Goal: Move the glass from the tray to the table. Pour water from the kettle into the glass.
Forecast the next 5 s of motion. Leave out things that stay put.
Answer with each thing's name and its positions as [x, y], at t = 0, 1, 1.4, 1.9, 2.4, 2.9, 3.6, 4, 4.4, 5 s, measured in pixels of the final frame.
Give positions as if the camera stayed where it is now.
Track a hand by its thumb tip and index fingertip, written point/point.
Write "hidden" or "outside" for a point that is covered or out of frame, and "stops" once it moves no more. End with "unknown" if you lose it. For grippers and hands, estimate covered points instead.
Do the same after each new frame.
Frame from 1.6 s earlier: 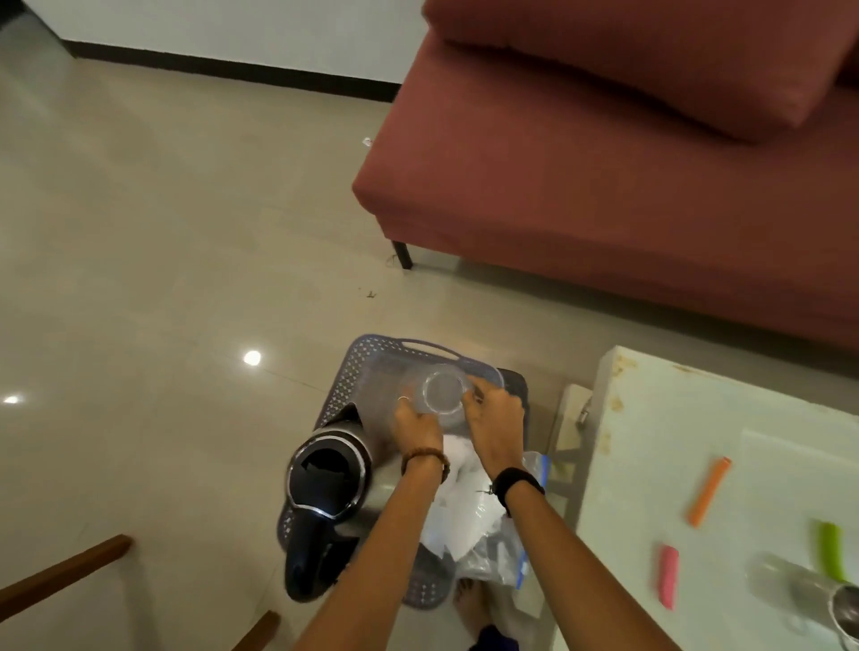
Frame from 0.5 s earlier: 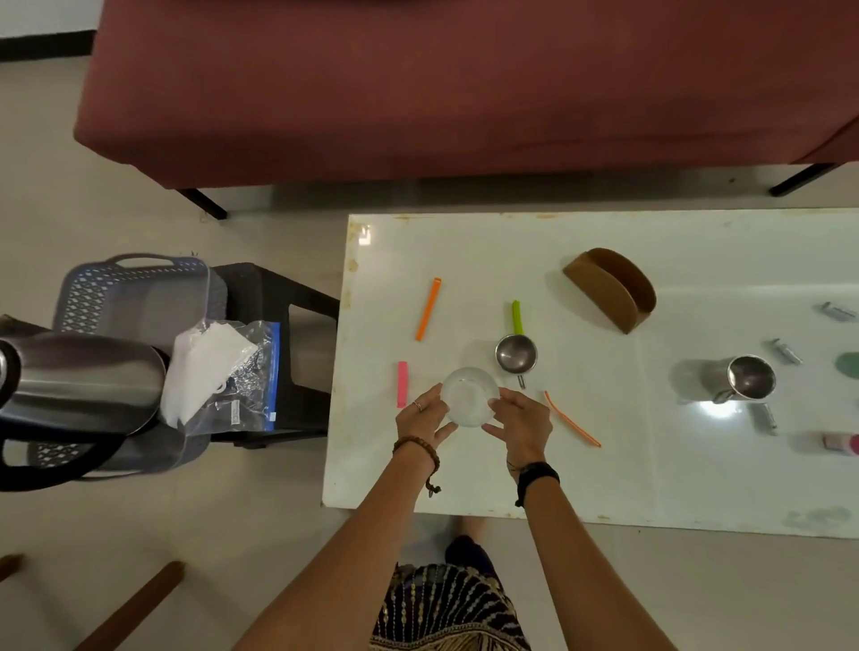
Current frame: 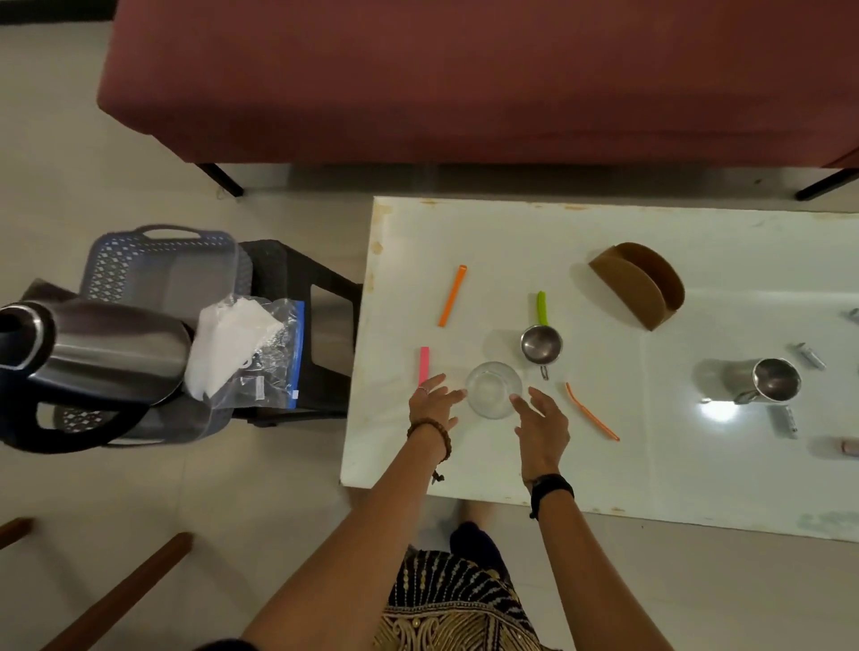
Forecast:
steel electric kettle with black handle: [91, 360] [109, 348] [34, 344] [231, 429] [550, 480] [559, 488] [566, 495] stops
left hand: [468, 394]/[453, 379] [67, 433]/[63, 400] [26, 436]/outside [253, 458]/[197, 399] [461, 425]/[433, 349] [497, 413]/[479, 352] [499, 414]/[481, 354] [495, 425]/[484, 358] stops
right hand: [515, 398]/[526, 392] outside/[34, 392] outside [151, 490]/[162, 491] [549, 509]/[562, 518] [559, 497]/[575, 516] [555, 484]/[569, 498] [551, 482]/[565, 494] [546, 480]/[557, 492] [548, 476]/[563, 494]

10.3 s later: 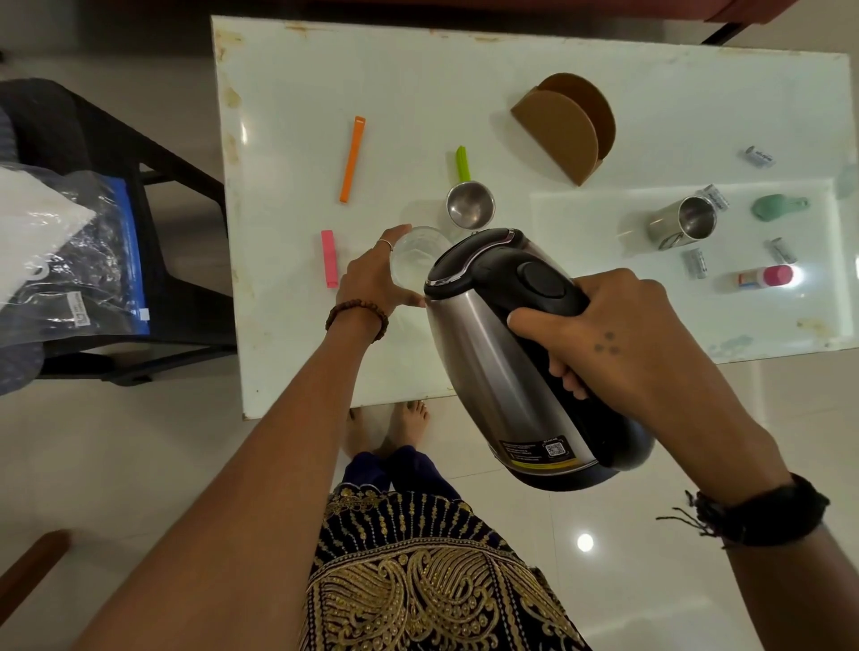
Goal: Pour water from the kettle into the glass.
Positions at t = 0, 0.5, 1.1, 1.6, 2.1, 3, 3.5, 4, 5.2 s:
steel electric kettle with black handle: [523, 356] [523, 355] [518, 353] [523, 352] [518, 353] [483, 329] [63, 275] outside outside
left hand: [426, 302]/[404, 230] [424, 303]/[404, 230] [423, 301]/[404, 231] [424, 305]/[405, 231] [424, 297]/[405, 229] [368, 283]/[362, 251] outside outside outside
right hand: [514, 316]/[548, 349] [516, 320]/[547, 353] [511, 319]/[540, 348] [510, 319]/[542, 348] [502, 320]/[533, 345] [475, 352]/[520, 403] outside outside outside

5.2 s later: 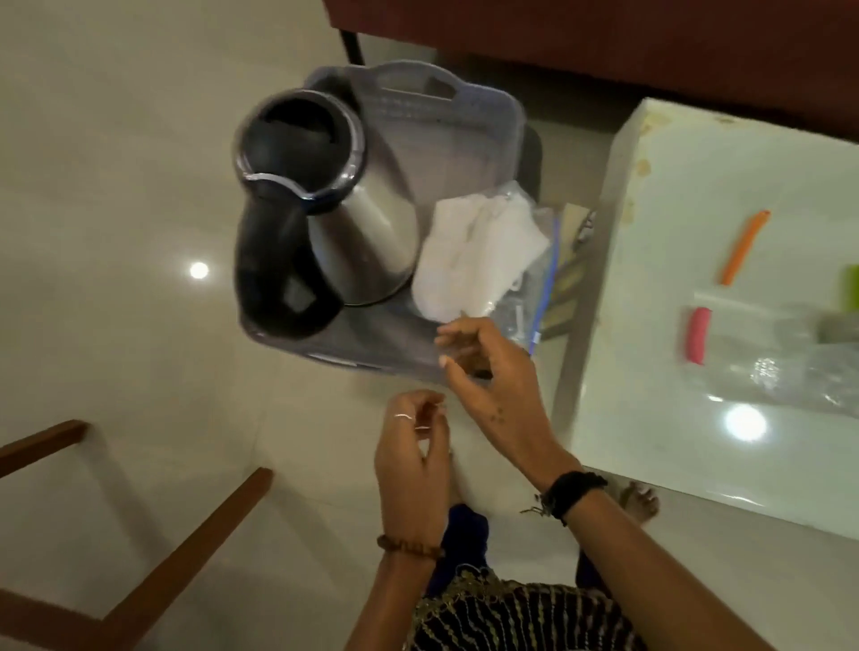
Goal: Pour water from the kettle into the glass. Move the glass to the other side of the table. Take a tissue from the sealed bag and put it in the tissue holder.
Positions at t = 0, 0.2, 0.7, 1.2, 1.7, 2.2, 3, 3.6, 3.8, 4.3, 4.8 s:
clear drinking glass: [792, 373] [792, 373] [792, 373] [802, 387] outside outside outside outside outside stops
left hand: [440, 405]/[451, 398] [631, 424]/[640, 414] outside/[854, 328] outside outside outside outside outside outside outside [671, 353]/[647, 332]
right hand: [439, 356]/[437, 333] [644, 396]/[643, 373] outside outside outside outside outside outside outside outside [752, 325]/[726, 271]

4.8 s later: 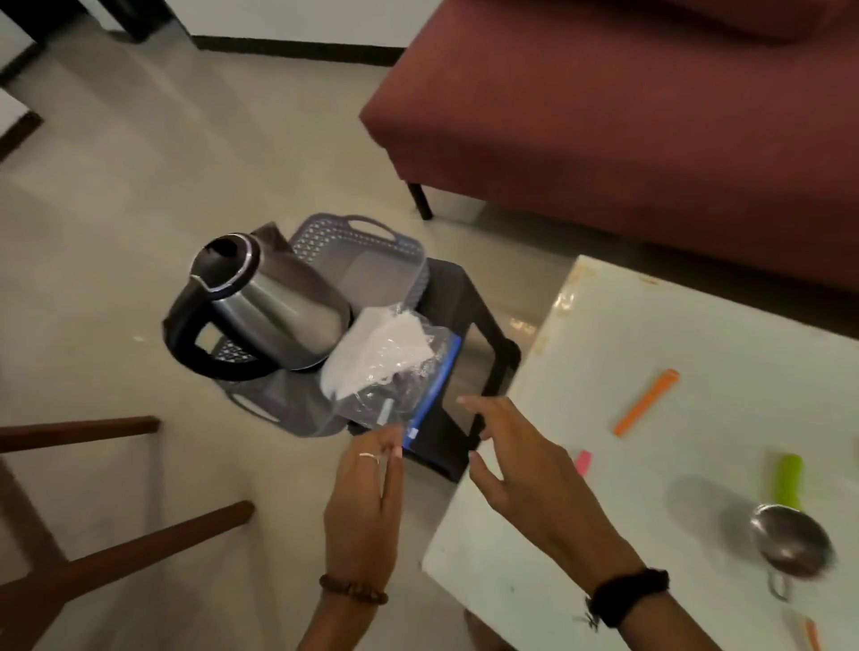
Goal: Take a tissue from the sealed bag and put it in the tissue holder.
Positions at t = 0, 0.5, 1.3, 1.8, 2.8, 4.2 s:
clear zip bag with blue seal: [392, 368] [392, 368] [725, 562] outside outside outside
left hand: [398, 449]/[396, 428] [379, 385]/[387, 347] [712, 476]/[748, 483] outside outside outside/[653, 610]
right hand: [463, 444]/[455, 394] [398, 427]/[385, 363] [754, 553]/[745, 501] outside outside outside

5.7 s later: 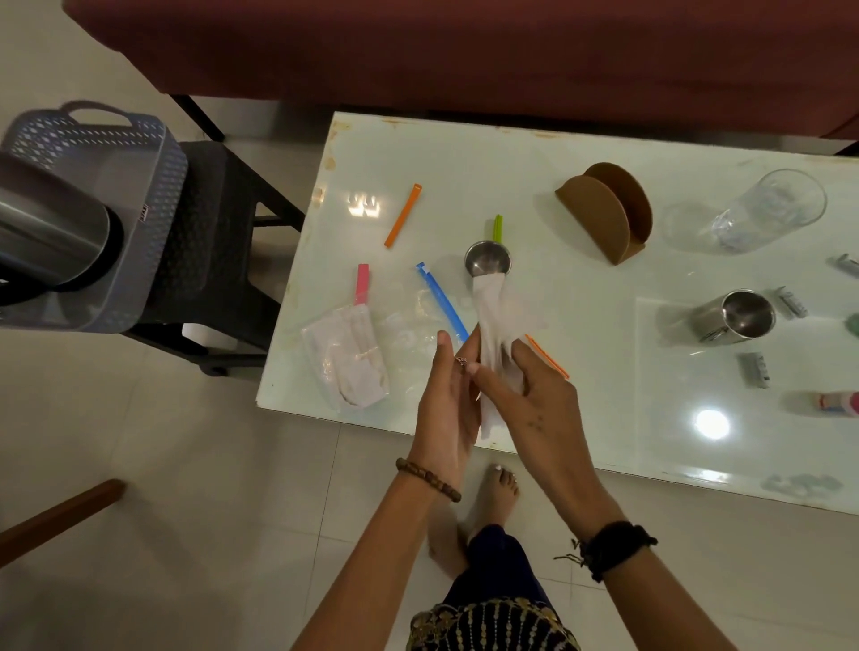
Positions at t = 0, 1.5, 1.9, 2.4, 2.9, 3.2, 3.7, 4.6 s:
white paper tissue: [493, 336] [526, 343] [554, 357] [514, 346] [508, 335] [509, 334] [527, 346] [624, 196]
left hand: [448, 334]/[495, 326] [433, 298]/[483, 289] [505, 353]/[517, 319] [491, 314]/[512, 285] [480, 296]/[527, 285] [493, 299]/[536, 297] [505, 306]/[520, 290] [617, 176]/[602, 162]
right hand: [471, 361]/[486, 383] [578, 336]/[560, 305] [595, 360]/[584, 332] [564, 391]/[540, 356] [574, 400]/[514, 349] [559, 407]/[506, 358] [561, 349]/[552, 343] [653, 238]/[675, 222]

